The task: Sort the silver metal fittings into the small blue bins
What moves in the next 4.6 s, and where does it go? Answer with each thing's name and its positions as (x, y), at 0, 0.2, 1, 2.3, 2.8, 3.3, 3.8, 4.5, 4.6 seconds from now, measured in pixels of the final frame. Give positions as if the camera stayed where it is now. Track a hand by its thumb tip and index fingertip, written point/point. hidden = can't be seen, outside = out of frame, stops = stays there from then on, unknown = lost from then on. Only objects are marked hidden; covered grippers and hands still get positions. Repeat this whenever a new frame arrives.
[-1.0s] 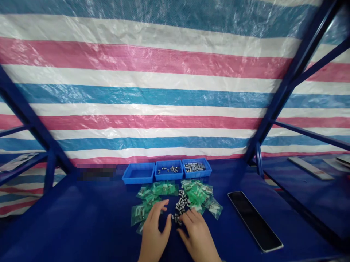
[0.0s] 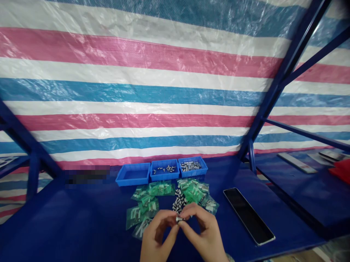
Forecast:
left hand: (178, 225)/(175, 218) (178, 223)/(176, 218) (168, 206)/(172, 200) (171, 219)/(171, 212) (174, 219)/(175, 216) (167, 191)/(172, 187) (167, 216)/(172, 215) (173, 225)/(173, 218) (174, 226)/(173, 216)
right hand: (181, 220)/(181, 222) (180, 217)/(180, 222) (192, 211)/(188, 212) (180, 221)/(176, 223) (176, 221)/(170, 229) (183, 218)/(177, 221) (182, 221)/(176, 221) stops

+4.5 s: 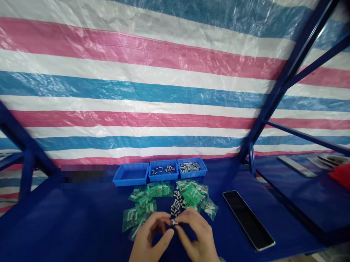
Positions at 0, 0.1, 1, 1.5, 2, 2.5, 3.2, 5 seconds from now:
small silver metal fitting: hidden hidden (173, 221) (172, 219) (171, 217) (176, 224) (176, 211) hidden
left hand: (171, 229)/(171, 221) (173, 230)/(171, 219) (163, 194)/(169, 191) (169, 218)/(174, 218) (171, 221)/(168, 218) (177, 227)/(169, 216) (174, 208)/(175, 205) (172, 216)/(170, 214)
right hand: (179, 225)/(175, 227) (179, 225)/(175, 228) (185, 225)/(177, 226) (186, 225)/(179, 226) (184, 221)/(177, 215) (181, 223)/(177, 226) (178, 224)/(169, 226) (179, 225)/(177, 217)

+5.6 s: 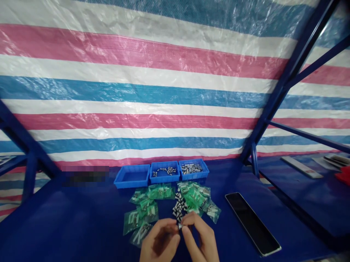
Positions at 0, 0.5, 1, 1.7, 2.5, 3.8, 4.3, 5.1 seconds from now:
small silver metal fitting: (179, 226) (170, 182) hidden hidden hidden hidden hidden hidden
small silver metal fitting: hidden (178, 241) (179, 235) (180, 227) (176, 204) hidden hidden hidden
right hand: (185, 227)/(182, 235) (180, 229)/(172, 238) (180, 234)/(175, 231) (186, 230)/(182, 231) (185, 225)/(175, 225) (180, 233)/(174, 230) (181, 226)/(177, 231) (181, 235)/(176, 240)

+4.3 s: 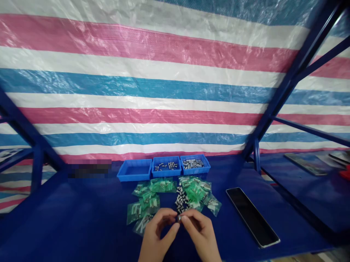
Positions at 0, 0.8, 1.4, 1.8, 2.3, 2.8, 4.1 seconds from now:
left hand: (176, 224)/(176, 218) (170, 180)/(174, 177) (171, 204)/(178, 203) (170, 200)/(174, 203) (171, 204)/(177, 204) (178, 218)/(177, 215) (174, 205)/(179, 201)
right hand: (182, 217)/(178, 221) (182, 225)/(177, 230) (181, 239)/(172, 236) (181, 238)/(172, 236) (181, 230)/(172, 228) (183, 217)/(179, 219) (187, 233)/(177, 232)

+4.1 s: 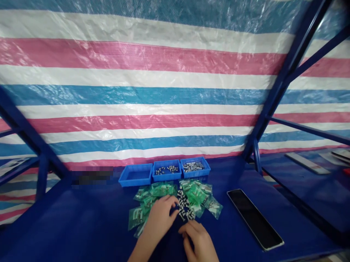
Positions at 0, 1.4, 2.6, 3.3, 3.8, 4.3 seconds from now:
small silver metal fitting: hidden hidden hidden (179, 206) (178, 222) (180, 224)
left hand: (174, 209)/(180, 205) (178, 222)/(175, 227) (176, 210)/(182, 207) (177, 208)/(183, 206) (180, 224)/(178, 222) (179, 228)/(178, 221)
right hand: (188, 237)/(178, 237) (184, 222)/(178, 224) (184, 230)/(180, 234) (188, 225)/(183, 227) (185, 225)/(180, 223) (185, 223)/(182, 226)

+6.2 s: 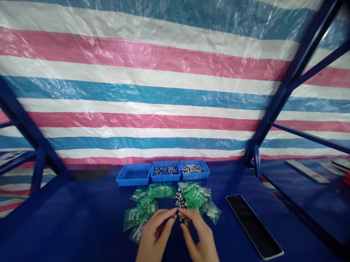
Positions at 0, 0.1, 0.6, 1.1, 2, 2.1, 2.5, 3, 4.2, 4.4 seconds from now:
small silver metal fitting: (175, 216) (177, 219) (179, 225) (176, 227) hidden hidden hidden hidden hidden hidden
small silver metal fitting: hidden hidden hidden hidden hidden hidden (178, 204) (180, 223) hidden hidden
left hand: (173, 219)/(177, 212) (173, 221)/(176, 213) (176, 224)/(177, 223) (178, 230)/(176, 226) (174, 187)/(178, 185) (176, 205)/(182, 201) (174, 207)/(178, 209) (178, 223)/(178, 222) (165, 172)/(169, 167) (170, 188)/(177, 185)
right hand: (185, 223)/(179, 212) (184, 225)/(176, 215) (184, 228)/(178, 229) (179, 227)/(175, 234) (185, 223)/(180, 223) (185, 222)/(179, 220) (189, 219)/(183, 215) (184, 224)/(179, 226) (184, 226)/(177, 227) (186, 224)/(182, 227)

